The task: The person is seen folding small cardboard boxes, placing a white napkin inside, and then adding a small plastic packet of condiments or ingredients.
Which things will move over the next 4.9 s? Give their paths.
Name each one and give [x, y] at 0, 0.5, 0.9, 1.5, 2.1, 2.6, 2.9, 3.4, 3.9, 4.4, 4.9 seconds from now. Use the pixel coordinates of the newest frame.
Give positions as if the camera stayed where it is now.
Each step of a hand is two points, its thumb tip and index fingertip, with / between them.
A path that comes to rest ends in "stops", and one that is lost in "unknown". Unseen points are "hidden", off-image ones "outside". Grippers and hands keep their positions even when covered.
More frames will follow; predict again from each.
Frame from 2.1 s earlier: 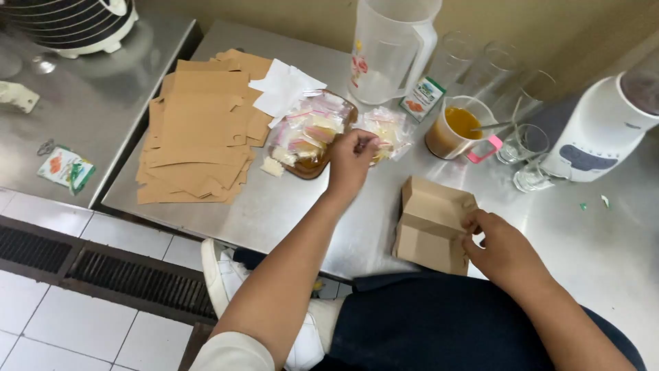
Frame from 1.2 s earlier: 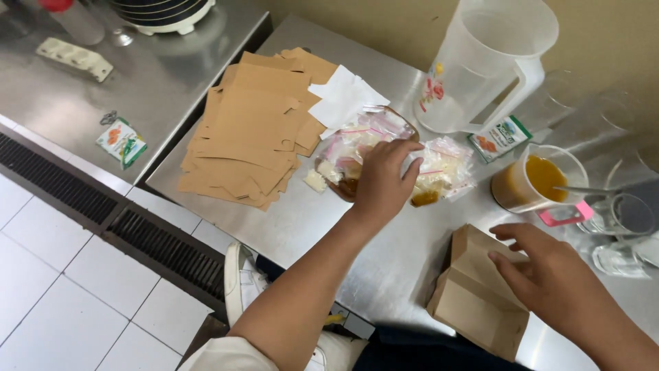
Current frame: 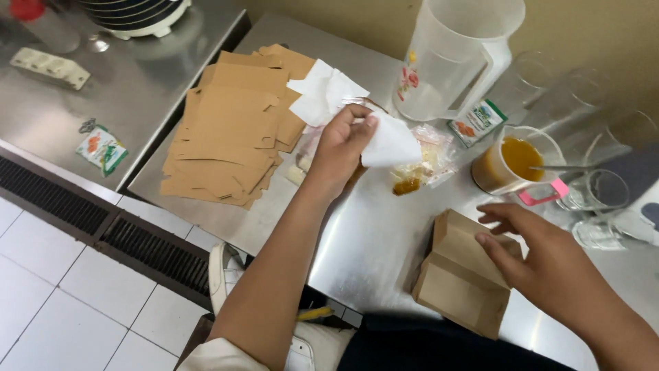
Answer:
folded brown cardboard box: [465, 272] [465, 272] [465, 272] [483, 265] [481, 269] [480, 259] [469, 247] [469, 245] [481, 253] [479, 256] [478, 262]
white paper napkin: [390, 141] [454, 251] [475, 260] [471, 294] [466, 298] [449, 280] [436, 262] [443, 260] [449, 274] [452, 286] [453, 283]
left hand: [374, 119]/[373, 123] [475, 240]/[480, 198] [467, 265]/[476, 229] [460, 285]/[475, 252] [449, 280]/[461, 264] [428, 316]/[441, 260] [414, 281]/[416, 265] [419, 291]/[424, 247] [445, 273]/[446, 224] [434, 304]/[433, 283] [415, 306]/[439, 271]
right hand: [483, 241]/[480, 215] [466, 246]/[461, 234] [496, 272]/[492, 252] [493, 291]/[491, 294] [491, 295]/[493, 296] [475, 277]/[473, 283] [464, 260]/[466, 268] [474, 268]/[472, 279] [469, 280]/[477, 299] [477, 333]/[487, 301] [492, 304]/[493, 303]

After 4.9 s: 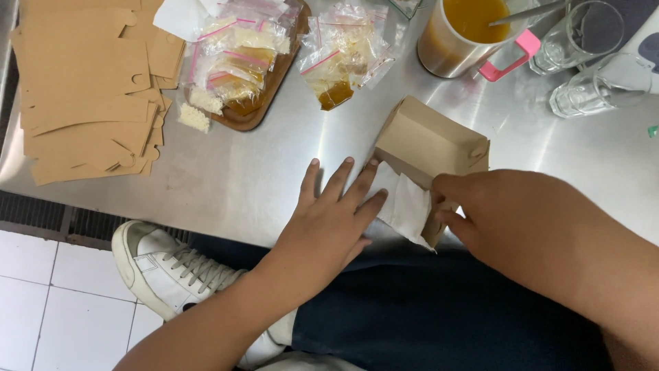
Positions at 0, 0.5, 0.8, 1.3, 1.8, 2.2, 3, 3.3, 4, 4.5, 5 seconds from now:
folded brown cardboard box: [425, 173] [351, 170] [360, 164] [361, 163] [363, 164] [360, 162] [357, 163] [361, 158] [367, 162] stops
white paper napkin: [403, 204] [358, 205] [382, 192] [389, 191] [389, 191] [393, 183] [399, 200] [388, 188] [397, 188] [393, 182] [384, 185]
left hand: [365, 239]/[384, 194] [357, 239]/[337, 185] [385, 264]/[375, 216] [361, 245]/[379, 213] [361, 248]/[381, 214] [367, 261]/[383, 218] [389, 225]/[360, 151] [372, 202]/[375, 155] [354, 193]/[373, 191] [367, 201]/[376, 190] [395, 261]/[382, 224]
right hand: [449, 217]/[452, 215] [393, 219]/[402, 220] [400, 190]/[411, 170] [401, 177]/[405, 173] [407, 190]/[406, 180] [406, 191]/[398, 166] [418, 204]/[408, 199] [406, 177]/[435, 194] [435, 173]/[429, 178] [423, 161]/[420, 171] [430, 171]/[421, 176]

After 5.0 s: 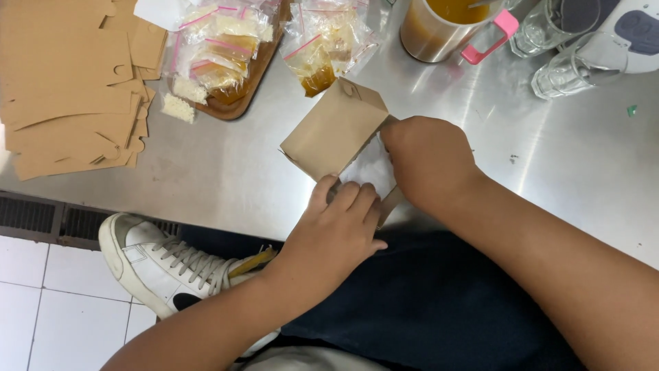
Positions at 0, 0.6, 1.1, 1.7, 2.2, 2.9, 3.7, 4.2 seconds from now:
left hand: [383, 245]/[370, 209] [357, 228]/[371, 210] [348, 225]/[363, 205] [354, 228]/[364, 216] [342, 221]/[368, 199] [346, 225]/[366, 213] [354, 216]/[359, 204] [344, 213]/[363, 205]
right hand: [417, 156]/[408, 162] [402, 147]/[400, 152] [404, 149]/[398, 148] [403, 153]/[397, 150] [396, 186]/[394, 176] [416, 180]/[373, 178] [426, 174]/[389, 180] [434, 83]/[411, 86]

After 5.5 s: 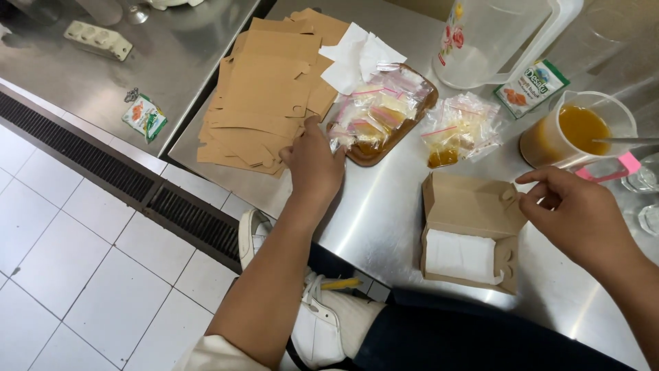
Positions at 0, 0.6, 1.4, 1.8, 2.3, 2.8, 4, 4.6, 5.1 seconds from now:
zip packet of grated cheese: [337, 142] [462, 239] [484, 220] [494, 217] [495, 211] [480, 225] [449, 239] [443, 247] [441, 244]
left hand: [340, 150]/[321, 122] [468, 254]/[463, 197] [472, 249]/[457, 251] [462, 242]/[457, 238] [464, 239]/[460, 237] [472, 246]/[462, 238] [433, 206]/[419, 212] [434, 232]/[421, 201] [436, 256]/[427, 195]
right hand: [527, 202]/[520, 187] [457, 254]/[456, 247] [483, 253]/[475, 249] [494, 249]/[503, 258] [489, 250]/[494, 245] [486, 251]/[483, 251] [466, 266]/[446, 253] [449, 256]/[461, 247] [443, 257]/[446, 242]

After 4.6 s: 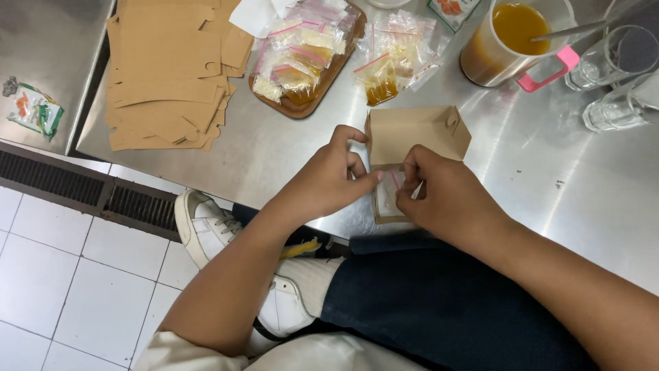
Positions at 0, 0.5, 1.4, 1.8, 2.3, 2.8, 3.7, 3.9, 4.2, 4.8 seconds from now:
folded brown cardboard box: [415, 161] [418, 162] [420, 165] [419, 163] [419, 165] [419, 165] [414, 171] [416, 172] stops
zip packet of grated cheese: [390, 190] [388, 186] [412, 184] [392, 190] [394, 194] [390, 194] [384, 195] stops
left hand: [377, 176]/[362, 145] [381, 200]/[367, 138] [390, 206]/[367, 137] [387, 199]/[365, 141] [381, 190]/[364, 141] [373, 170]/[349, 126] [313, 84]/[304, 79] [368, 114]/[369, 92] [363, 96]/[371, 78] [358, 120]/[373, 84]
right hand: [400, 197]/[410, 186] [394, 199]/[396, 183] [420, 190]/[422, 193] [408, 194]/[404, 187] [408, 190]/[407, 189] [404, 192]/[418, 207] [436, 181]/[455, 201] [441, 176]/[457, 192] [438, 175]/[451, 184] [432, 148]/[446, 92]

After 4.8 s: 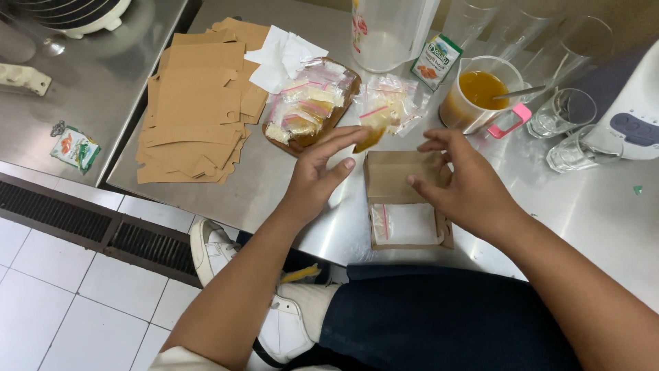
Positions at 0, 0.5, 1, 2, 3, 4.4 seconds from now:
zip packet of orange sauce: [373, 130] [397, 161] [403, 171] [417, 224] [395, 222] [394, 223]
left hand: [356, 157]/[368, 130] [357, 169]/[385, 153] [358, 180]/[387, 163] [358, 212]/[377, 213] [363, 222]/[383, 218] [370, 213]/[386, 217]
right hand: [419, 182]/[428, 136] [383, 192]/[380, 164] [393, 183]/[386, 160] [434, 224]/[421, 231] [416, 229]/[408, 230] [410, 221]/[409, 210]

